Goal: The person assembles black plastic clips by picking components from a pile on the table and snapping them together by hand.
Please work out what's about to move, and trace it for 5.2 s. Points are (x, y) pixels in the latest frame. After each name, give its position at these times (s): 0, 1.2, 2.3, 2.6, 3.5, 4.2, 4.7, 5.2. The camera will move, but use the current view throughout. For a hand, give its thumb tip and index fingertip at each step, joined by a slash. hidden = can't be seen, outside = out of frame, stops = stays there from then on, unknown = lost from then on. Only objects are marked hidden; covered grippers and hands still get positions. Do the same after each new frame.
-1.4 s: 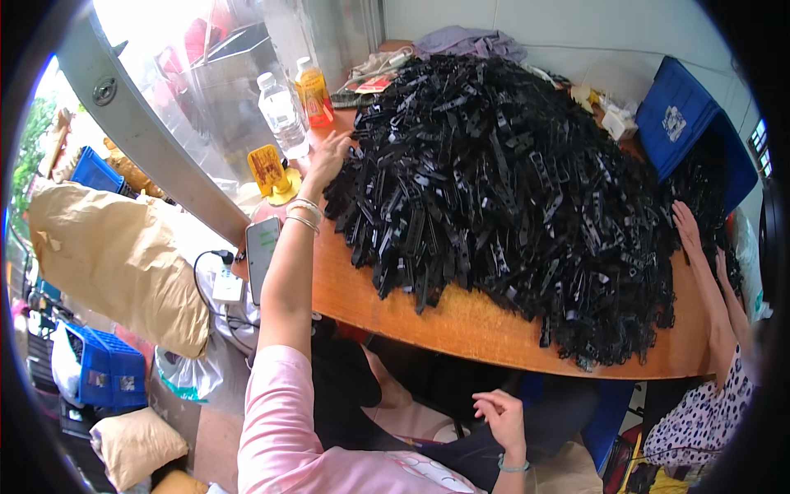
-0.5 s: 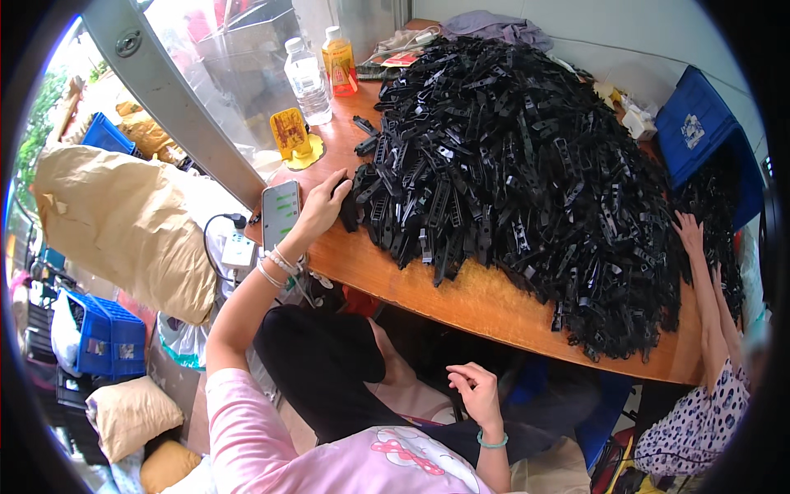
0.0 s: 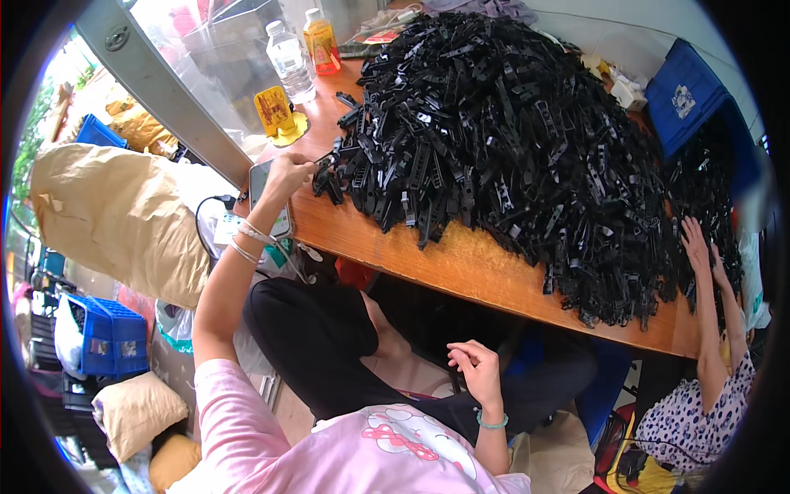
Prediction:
black plastic clip body: (323, 161) (499, 322) (512, 325) (565, 329) (504, 312) (480, 318) (481, 326) (478, 328)
black plastic clip lever: hidden (551, 279) (551, 279) (547, 283) (501, 301) hidden hidden hidden
black plastic clip lever: hidden hidden hidden hidden hidden (420, 227) (463, 281) (478, 313)
left hand: (316, 164)/(312, 167) (499, 327)/(501, 306) (509, 309)/(509, 307) (544, 292)/(538, 286) (509, 308)/(501, 312) (426, 228)/(419, 219) (463, 288)/(455, 280) (472, 340)/(479, 307)

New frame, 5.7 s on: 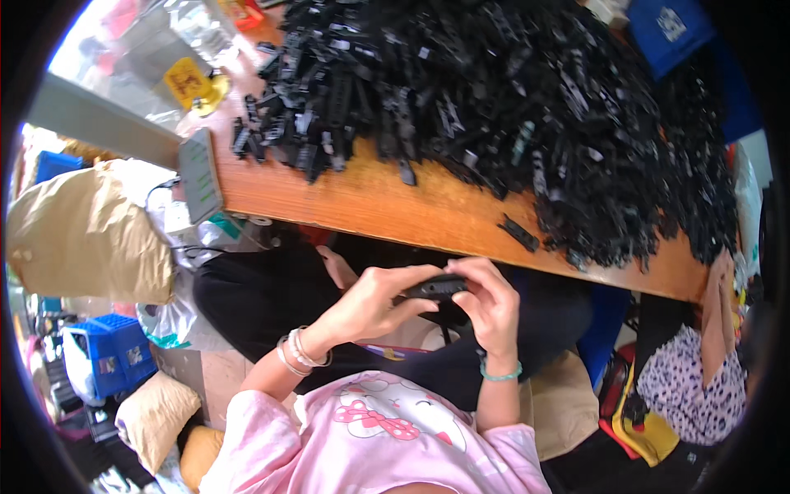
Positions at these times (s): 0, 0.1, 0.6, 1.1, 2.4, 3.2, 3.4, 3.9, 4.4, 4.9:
black plastic clip body: hidden hidden (248, 125) (324, 156) (456, 265) (527, 287) (536, 283) (497, 268) (482, 266) (539, 280)
black plastic clip lever: (520, 233) (520, 233) (520, 233) (520, 233) (520, 233) (520, 233) (528, 241) (490, 252) (480, 258) hidden
left hand: (431, 304)/(438, 269) (397, 261)/(401, 242) (244, 121)/(238, 126) (312, 145)/(328, 150) (457, 283)/(456, 257) (506, 266)/(511, 249) (510, 246)/(522, 233) (481, 248)/(484, 242) (482, 260)/(474, 268) (536, 241)/(531, 233)
right hand: (452, 292)/(452, 269) (458, 291)/(455, 272) (445, 304)/(442, 292) (544, 271)/(545, 266) (528, 217)/(530, 204) (526, 297)/(526, 284) (543, 291)/(536, 282) (514, 272)/(503, 274) (489, 278)/(494, 276) (550, 292)/(544, 282)

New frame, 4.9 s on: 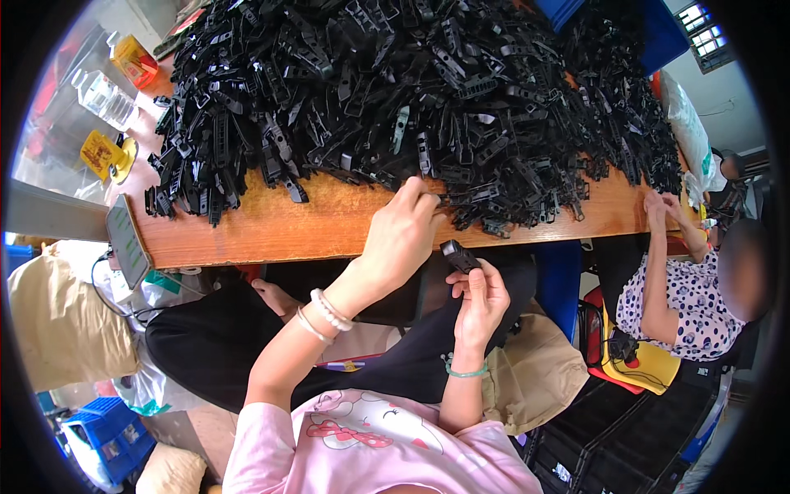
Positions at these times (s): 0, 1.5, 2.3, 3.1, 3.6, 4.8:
black plastic clip body: (459, 257) (343, 293) (351, 296) hidden hidden hidden
black plastic clip lever: hidden (312, 267) (343, 281) hidden hidden hidden
small black plastic clip frame: (405, 202) (405, 202) (405, 202) (405, 202) (402, 202) (344, 273)
black plastic clip lever: (442, 204) (337, 213) stops
black plastic clip body: hidden (150, 203) (150, 203) (150, 203) (154, 199) (332, 276)
left hand: (441, 220)/(434, 214) (300, 274)/(295, 260) (353, 313)/(344, 268) (143, 206)/(141, 202) (174, 186)/(173, 193) (350, 286)/(334, 239)
right hand: (473, 266)/(466, 258) (361, 279)/(353, 266) (361, 296)/(366, 271) (369, 292)/(364, 275) (412, 213)/(414, 206) (362, 295)/(360, 275)

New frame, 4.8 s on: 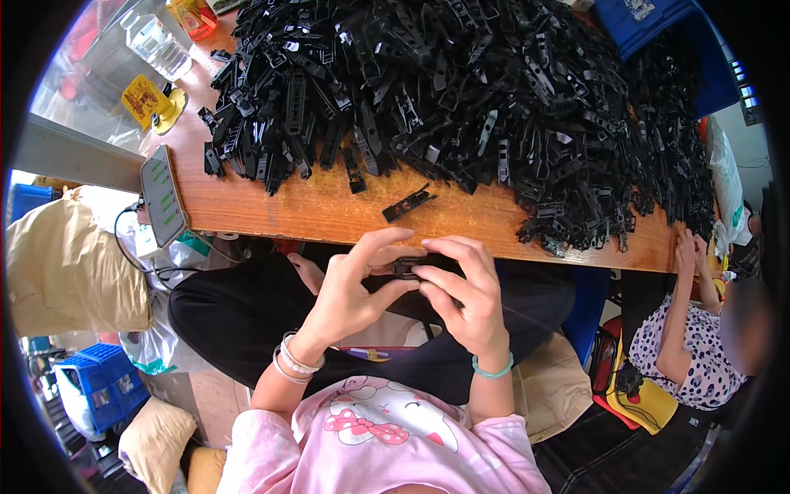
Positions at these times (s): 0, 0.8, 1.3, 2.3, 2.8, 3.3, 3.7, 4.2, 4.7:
small black plastic clip frame: (409, 267) (430, 260) (425, 264) (421, 268) (400, 261) (375, 267) (386, 283) (393, 300) hidden
black plastic clip lever: (409, 204) (422, 248) (413, 257) hidden hidden hidden hidden hidden hidden
black plastic clip lever: hidden hidden hidden hidden (302, 206) (379, 243) (383, 267) hidden hidden
glossy black plastic clip lever: hidden hidden hidden hidden (321, 202) (340, 202) stops
left hand: (409, 281)/(403, 230) (400, 234)/(409, 264) (395, 231)/(399, 270) (309, 162)/(304, 167) (317, 193)/(302, 196) (356, 236)/(368, 232) (380, 294)/(384, 247) (351, 275)/(354, 235) (196, 144)/(198, 155)
right hand: (421, 292)/(424, 272) (440, 264)/(452, 268) (442, 262)/(443, 271) (440, 269)/(435, 258) (419, 262)/(415, 246) (393, 274)/(390, 254) (398, 288)/(400, 259) (413, 293)/(411, 269) (473, 277)/(467, 270)

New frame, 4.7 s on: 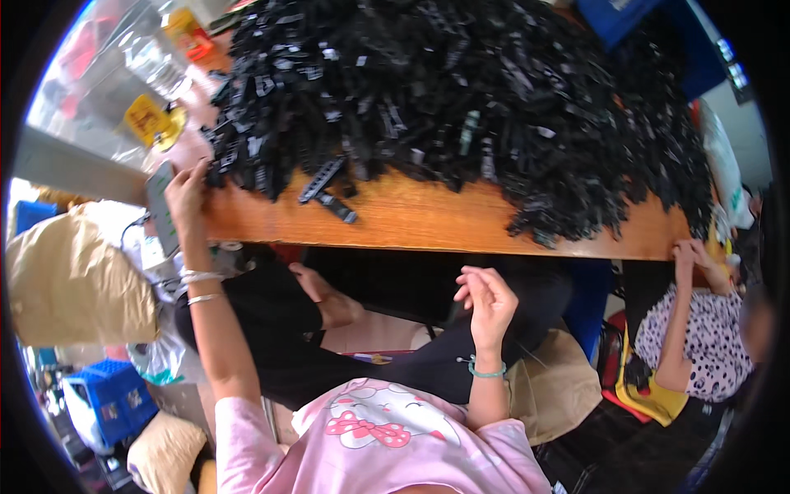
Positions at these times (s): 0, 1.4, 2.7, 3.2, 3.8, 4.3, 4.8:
ribbed black plastic clip lever: (321, 180) (321, 180) (321, 180) (321, 180) (321, 180) (347, 171) (385, 246)
black plastic clip body: (211, 174) (437, 283) (453, 273) (430, 248) (414, 267) (427, 261) (418, 270)
black plastic clip lever: hidden hidden hidden (390, 231) (399, 264) hidden hidden
left hand: (202, 158)/(204, 168) (441, 297)/(441, 276) (374, 209)/(363, 201) (369, 229)/(368, 230) (421, 270)/(411, 272) (346, 186)/(339, 171) (371, 262)/(385, 231)
right hand: (470, 275)/(464, 269) (442, 305)/(447, 287) (461, 280)/(458, 277) (446, 253)/(439, 251) (427, 274)/(429, 264) (448, 266)/(444, 253) (440, 271)/(434, 253)

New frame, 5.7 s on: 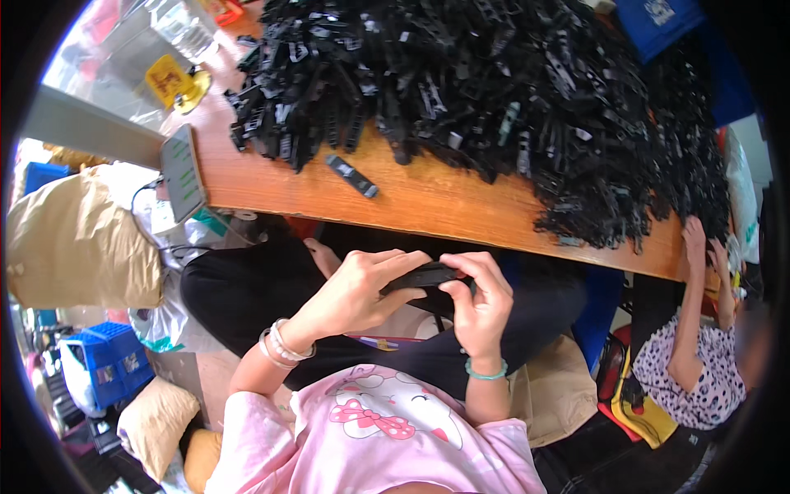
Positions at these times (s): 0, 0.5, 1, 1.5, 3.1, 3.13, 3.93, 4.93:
glossy black plastic clip lever: (352, 175) (352, 175) (352, 175) (352, 175) (352, 175) (352, 175) (352, 175) (378, 211)
black plastic clip body: hidden (246, 130) (293, 153) (405, 226) (451, 232) (451, 230) (437, 243) (423, 268)
black plastic clip lever: hidden hidden hidden hidden (458, 113) (458, 113) (432, 231) hidden
left hand: (420, 299)/(429, 258) (240, 131)/(236, 138) (307, 153)/(284, 142) (422, 241)/(421, 218) (452, 121)/(445, 119) (449, 123)/(442, 121) (417, 248)/(423, 237) (388, 215)/(380, 195)
right hand: (445, 277)/(448, 257) (442, 275)/(440, 253) (544, 247)/(549, 236) (498, 229)/(501, 220) (456, 252)/(463, 245) (457, 247)/(464, 241) (460, 244)/(456, 242) (445, 269)/(444, 248)

